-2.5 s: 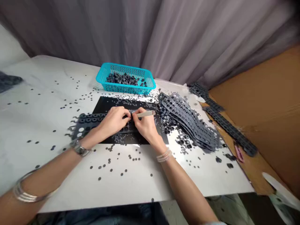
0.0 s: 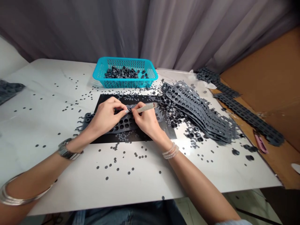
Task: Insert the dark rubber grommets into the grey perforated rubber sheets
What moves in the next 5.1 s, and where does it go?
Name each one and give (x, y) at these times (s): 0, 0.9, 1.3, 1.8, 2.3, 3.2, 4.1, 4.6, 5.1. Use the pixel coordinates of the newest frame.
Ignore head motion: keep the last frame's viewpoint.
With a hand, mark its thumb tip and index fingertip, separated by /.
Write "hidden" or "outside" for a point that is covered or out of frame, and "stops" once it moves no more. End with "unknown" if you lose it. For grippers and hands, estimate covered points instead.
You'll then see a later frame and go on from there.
white pen-shaped craft tool: (145, 108) (157, 106) (156, 106) (181, 107) (149, 107) (150, 109) (158, 95) (152, 104) (146, 105)
small dark rubber grommet: (129, 110) (122, 104) hidden hidden hidden hidden hidden hidden hidden
small dark rubber grommet: hidden hidden hidden hidden hidden (112, 100) (119, 104) (111, 111) hidden
left hand: (128, 111)/(129, 112) (120, 106)/(120, 104) (120, 106)/(121, 105) (150, 93)/(151, 80) (125, 113)/(128, 111) (111, 101)/(111, 98) (118, 104)/(118, 103) (112, 114)/(116, 104) (126, 113)/(129, 113)
right hand: (133, 109)/(135, 114) (138, 104)/(140, 110) (137, 104)/(140, 111) (165, 91)/(164, 98) (130, 107)/(134, 113) (133, 105)/(135, 112) (138, 90)/(142, 98) (133, 101)/(137, 108) (130, 107)/(132, 113)

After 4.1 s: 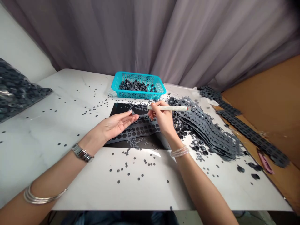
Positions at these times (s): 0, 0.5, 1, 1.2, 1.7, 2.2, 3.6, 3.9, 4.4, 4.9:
white pen-shaped craft tool: (169, 108) (162, 115) (156, 116) (152, 117) (163, 114) (161, 115) (191, 118) (189, 118) (156, 114) (151, 115)
small dark rubber grommet: (133, 112) (126, 119) hidden hidden hidden hidden hidden hidden hidden hidden
small dark rubber grommet: hidden hidden hidden hidden (129, 109) (130, 111) (140, 117) (142, 118) hidden hidden
left hand: (131, 112)/(132, 112) (126, 121)/(130, 113) (137, 121)/(139, 121) (137, 121)/(137, 124) (128, 112)/(128, 109) (129, 110)/(129, 110) (138, 122)/(149, 110) (140, 123)/(152, 111) (131, 121)/(136, 119) (134, 123)/(137, 123)
right hand: (152, 103)/(154, 109) (145, 112)/(148, 118) (141, 116)/(143, 122) (141, 117)/(143, 123) (147, 111)/(148, 117) (145, 112)/(147, 118) (176, 101)/(173, 110) (174, 101)/(172, 110) (140, 115)/(141, 121) (138, 117)/(139, 122)

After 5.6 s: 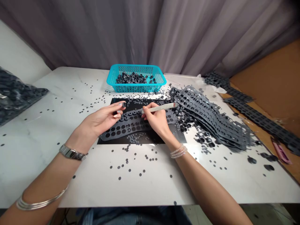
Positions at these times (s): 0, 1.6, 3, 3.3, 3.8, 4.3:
white pen-shaped craft tool: (160, 108) hidden (149, 108) (158, 108) (144, 122) hidden
left hand: (123, 107)/(124, 103) (118, 106)/(118, 101) (119, 103)/(117, 103) (122, 105)/(119, 104) (130, 105)/(130, 111) (120, 115)/(128, 112)

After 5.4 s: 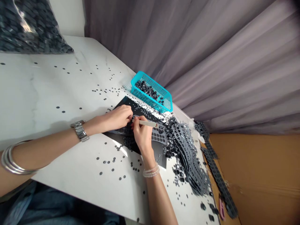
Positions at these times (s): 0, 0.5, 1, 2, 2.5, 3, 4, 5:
white pen-shaped craft tool: (147, 123) (155, 127) (154, 127) (144, 134) (187, 139) (186, 141) (145, 117) (152, 119)
left hand: (130, 117)/(129, 121) (132, 105)/(129, 107) unknown
right hand: (136, 116)/(134, 123) (143, 116)/(140, 122) (142, 117)/(140, 122) (140, 116)/(136, 118) (194, 130)/(190, 130) (186, 125)/(179, 124) (133, 112)/(128, 118) (142, 111)/(135, 114)

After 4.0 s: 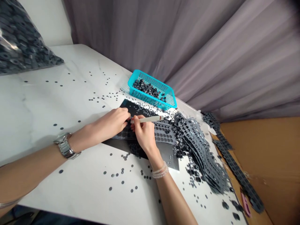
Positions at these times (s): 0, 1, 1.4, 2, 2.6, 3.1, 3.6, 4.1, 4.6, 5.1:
white pen-shaped craft tool: (149, 119) (156, 120) (149, 120) (143, 118) (153, 120) (144, 119) stops
small dark rubber grommet: hidden hidden hidden hidden (122, 104) (121, 106) (120, 107) (118, 109) (114, 107) hidden
left hand: (127, 121)/(129, 124) (129, 106)/(127, 106) (120, 111)/(125, 113) (122, 119)/(123, 122) (122, 106)/(122, 103) (120, 108)/(122, 103) (120, 107)/(125, 105) (119, 107)/(125, 102) (118, 102)/(123, 98) (117, 120)/(121, 120)
right hand: (135, 115)/(131, 123) (144, 113)/(138, 117) (135, 114)/(129, 121) (130, 115)/(125, 121) (140, 112)/(134, 117) (129, 115)/(123, 119) stops

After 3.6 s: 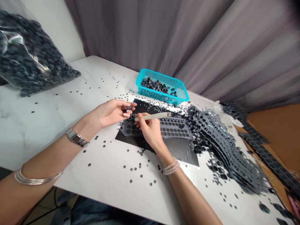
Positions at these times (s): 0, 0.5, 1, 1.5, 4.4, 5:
white pen-shaped craft tool: (154, 116) (154, 117) (154, 117) (153, 116) (211, 119) (190, 120)
grey perforated rubber sheet: (157, 128) (157, 128) (157, 128) (156, 127) (124, 119) (127, 120)
left hand: (130, 107)/(135, 104) (130, 107)/(135, 101) (128, 102)/(133, 98) (130, 119)/(133, 119) (113, 100)/(113, 98) (164, 119)/(166, 119)
right hand: (139, 114)/(134, 118) (139, 114)/(135, 118) (139, 114)/(135, 119) (138, 114)/(134, 119) (204, 110)/(192, 112) (175, 115)/(172, 119)

